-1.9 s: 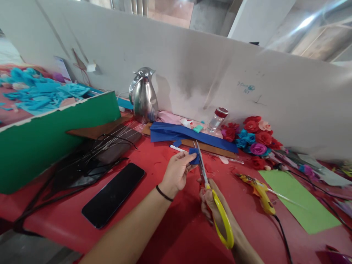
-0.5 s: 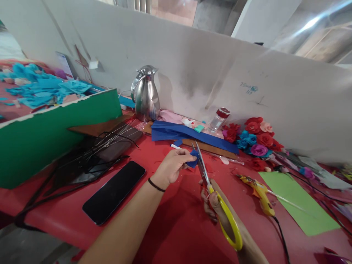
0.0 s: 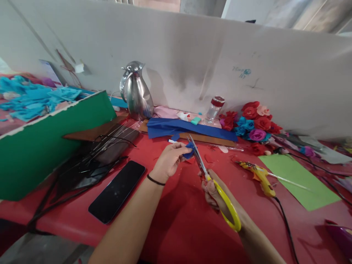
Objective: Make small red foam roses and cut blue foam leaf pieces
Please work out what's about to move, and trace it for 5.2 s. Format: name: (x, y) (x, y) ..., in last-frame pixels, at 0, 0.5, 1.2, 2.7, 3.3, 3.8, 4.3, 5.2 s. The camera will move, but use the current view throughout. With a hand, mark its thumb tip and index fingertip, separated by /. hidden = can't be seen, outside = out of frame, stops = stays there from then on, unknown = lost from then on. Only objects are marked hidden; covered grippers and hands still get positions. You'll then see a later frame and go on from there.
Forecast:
yellow and red handled scissors: (211, 183) (211, 184) (210, 185) (214, 185) (216, 187) (216, 187) (222, 175) (240, 183)
small blue leaf-shaped piece: (189, 150) (188, 150) (187, 149) (182, 144) (186, 149) (185, 150) (180, 143) (208, 163)
left hand: (191, 150)/(185, 152) (191, 149)/(187, 149) (189, 147)/(186, 149) (184, 145)/(181, 144) (188, 151)/(187, 150) (188, 152)/(188, 150) (183, 142)/(178, 144) (209, 164)/(206, 163)
right hand: (207, 181)/(199, 178) (206, 181)/(199, 179) (206, 180)/(198, 182) (206, 183)/(203, 183) (208, 185)/(205, 188) (207, 184)/(204, 187) (214, 172)/(212, 173) (212, 160)/(209, 164)

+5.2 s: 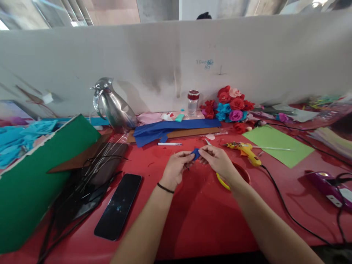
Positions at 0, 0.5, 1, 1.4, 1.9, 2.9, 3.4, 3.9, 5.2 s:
small blue leaf-shaped piece: (196, 154) (200, 155) (196, 153) (198, 153) (198, 153) (201, 149) (193, 151) stops
left hand: (197, 155)/(194, 155) (198, 153)/(196, 154) (198, 157)/(192, 153) (200, 155)/(197, 155) (197, 151)/(197, 153) (201, 161)/(205, 153) (176, 160)/(179, 159) (173, 161)/(177, 161) unknown
right hand: (198, 150)/(197, 155) (201, 150)/(201, 155) (199, 155)/(198, 158) (198, 156)/(199, 157) (201, 154)/(198, 156) (202, 151)/(202, 153) (193, 152)/(196, 154) (189, 165)/(188, 163) (176, 186)/(172, 191)

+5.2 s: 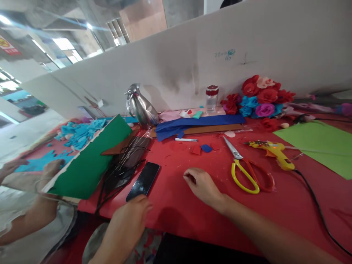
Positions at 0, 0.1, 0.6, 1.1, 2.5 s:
long blue foam strip: (199, 122) (199, 122) (199, 122) (198, 121) (236, 178)
right hand: (187, 177)/(184, 181) (186, 179)/(182, 183) (185, 178)/(182, 181) (185, 179)/(180, 181) (207, 157)/(206, 150)

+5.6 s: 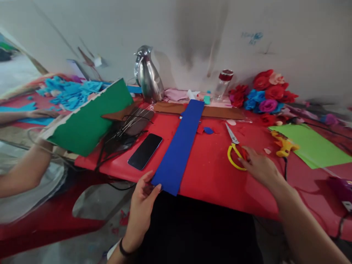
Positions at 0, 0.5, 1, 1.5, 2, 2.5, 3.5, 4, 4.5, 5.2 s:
yellow and red handled scissors: (237, 147) (237, 147) (237, 147) (237, 147) (237, 147) (237, 147) (237, 147) (226, 166) (211, 195) (203, 191)
pink petal template: (232, 122) (232, 122) (207, 144) (170, 177) (158, 180) (157, 181) (155, 178) (154, 178) stops
left hand: (161, 183)/(153, 172) (162, 183)/(158, 177) (160, 184)/(157, 177) (157, 193)/(154, 187) (160, 190)/(160, 187) (158, 186)/(160, 186) (157, 182)/(158, 180) stops
right hand: (240, 158)/(242, 148) (241, 125)/(238, 126) unknown

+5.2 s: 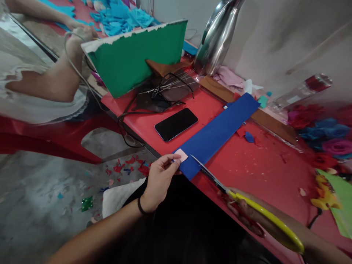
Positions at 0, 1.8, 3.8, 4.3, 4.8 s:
yellow and red handled scissors: (235, 199) (226, 187) (277, 188) stops
long blue foam strip: (218, 132) (218, 132) (214, 120) (264, 76) (248, 95)
pink petal template: (180, 155) (184, 157) (206, 139) hidden hidden
left hand: (182, 160)/(181, 159) (184, 163)/(183, 160) (206, 147)/(203, 146) unknown
right hand: (238, 198)/(221, 194) (215, 182)/(211, 195) (215, 128)/(218, 133) (325, 64)/(296, 77) (243, 84)/(240, 89)

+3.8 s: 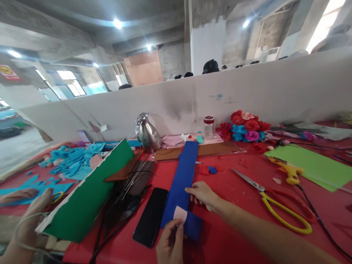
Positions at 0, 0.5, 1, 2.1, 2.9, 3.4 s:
long blue foam strip: (183, 180) (182, 142) (189, 147) stops
pink petal template: (180, 215) hidden hidden (211, 166) (213, 169) (212, 174)
blue foam rectangle: (190, 225) hidden hidden (217, 172) (220, 174) (220, 176)
right hand: (186, 188)/(190, 193) (191, 137)/(189, 143) (176, 152)/(177, 155) (216, 170)/(213, 166) (216, 170)/(214, 171) (215, 172)/(214, 172)

